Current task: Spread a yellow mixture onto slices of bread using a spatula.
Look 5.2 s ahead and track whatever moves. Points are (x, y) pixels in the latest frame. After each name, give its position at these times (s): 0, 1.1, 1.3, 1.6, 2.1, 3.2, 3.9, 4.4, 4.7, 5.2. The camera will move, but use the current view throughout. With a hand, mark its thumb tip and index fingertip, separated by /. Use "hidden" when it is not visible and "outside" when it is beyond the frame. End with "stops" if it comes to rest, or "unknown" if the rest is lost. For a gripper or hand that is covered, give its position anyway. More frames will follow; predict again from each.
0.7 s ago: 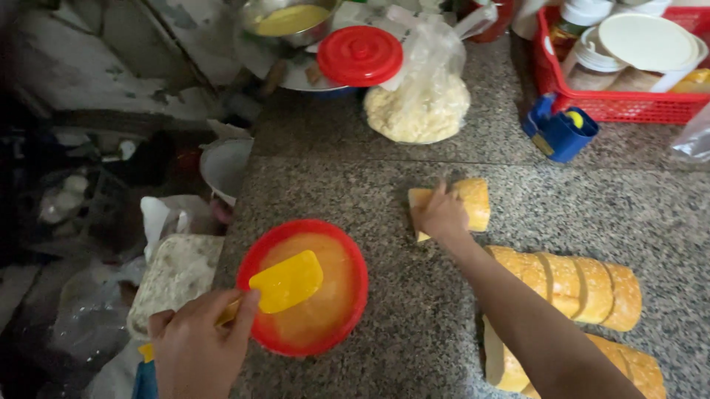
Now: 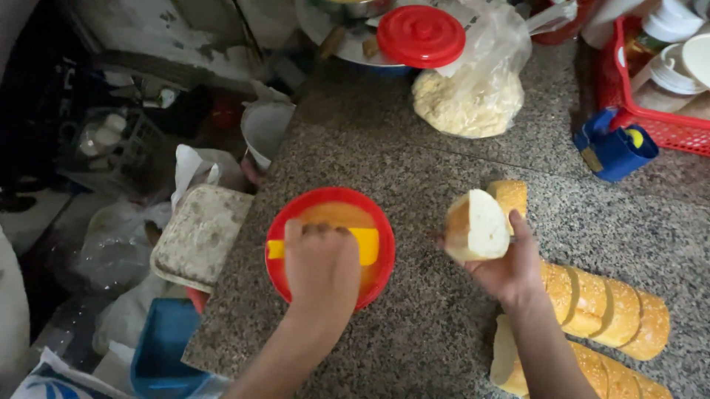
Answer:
yellow plastic spatula: (346, 245) (384, 232) (412, 236) (384, 279) (395, 253) (329, 253) (347, 253) (393, 260) (371, 295) (448, 262)
thick bread slice: (477, 226) (440, 263) (443, 272) (471, 266) (457, 292) (469, 271) (456, 273) (450, 261) (467, 261) (444, 310)
left hand: (343, 243)/(334, 254) (360, 237)/(363, 226) (397, 252)/(396, 229) (349, 292)/(377, 269) (384, 250)/(379, 241) (316, 249)/(305, 265) (334, 249)/(333, 262) (371, 269)/(371, 256) (344, 305)/(358, 288) (438, 244)/(423, 236)
right hand: (504, 208)/(470, 206) (482, 233)/(447, 231) (486, 239)/(440, 238) (512, 243)/(472, 234) (484, 243)/(447, 247) (498, 237)/(457, 237) (493, 244)/(451, 244) (489, 235)/(451, 231) (503, 235)/(463, 231) (446, 260)/(418, 270)

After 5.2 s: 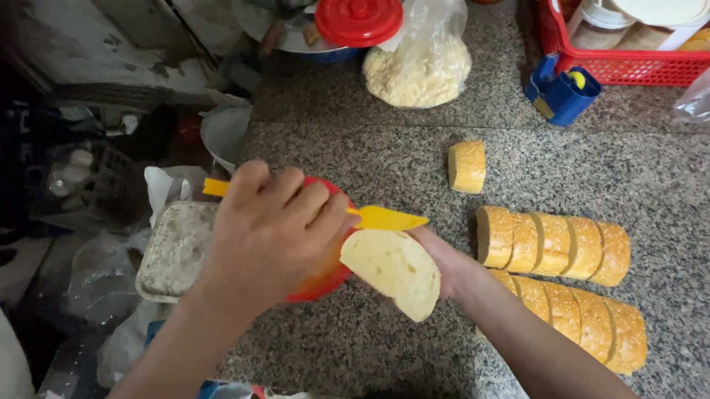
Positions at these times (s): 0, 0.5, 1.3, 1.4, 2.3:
yellow plastic spatula: (357, 216) (374, 267) (290, 271) (288, 270) (278, 237)
thick bread slice: (394, 270) (400, 273) (402, 213) (398, 218) (390, 217)
left hand: (346, 202)/(328, 197) (376, 264)/(354, 252) (280, 273)/(266, 278) (280, 271)/(266, 281) (266, 229)/(256, 249)
right hand: (386, 223)/(365, 239) (386, 223)/(373, 249) (407, 209)/(422, 202) (397, 219)/(417, 215) (386, 213)/(415, 179)

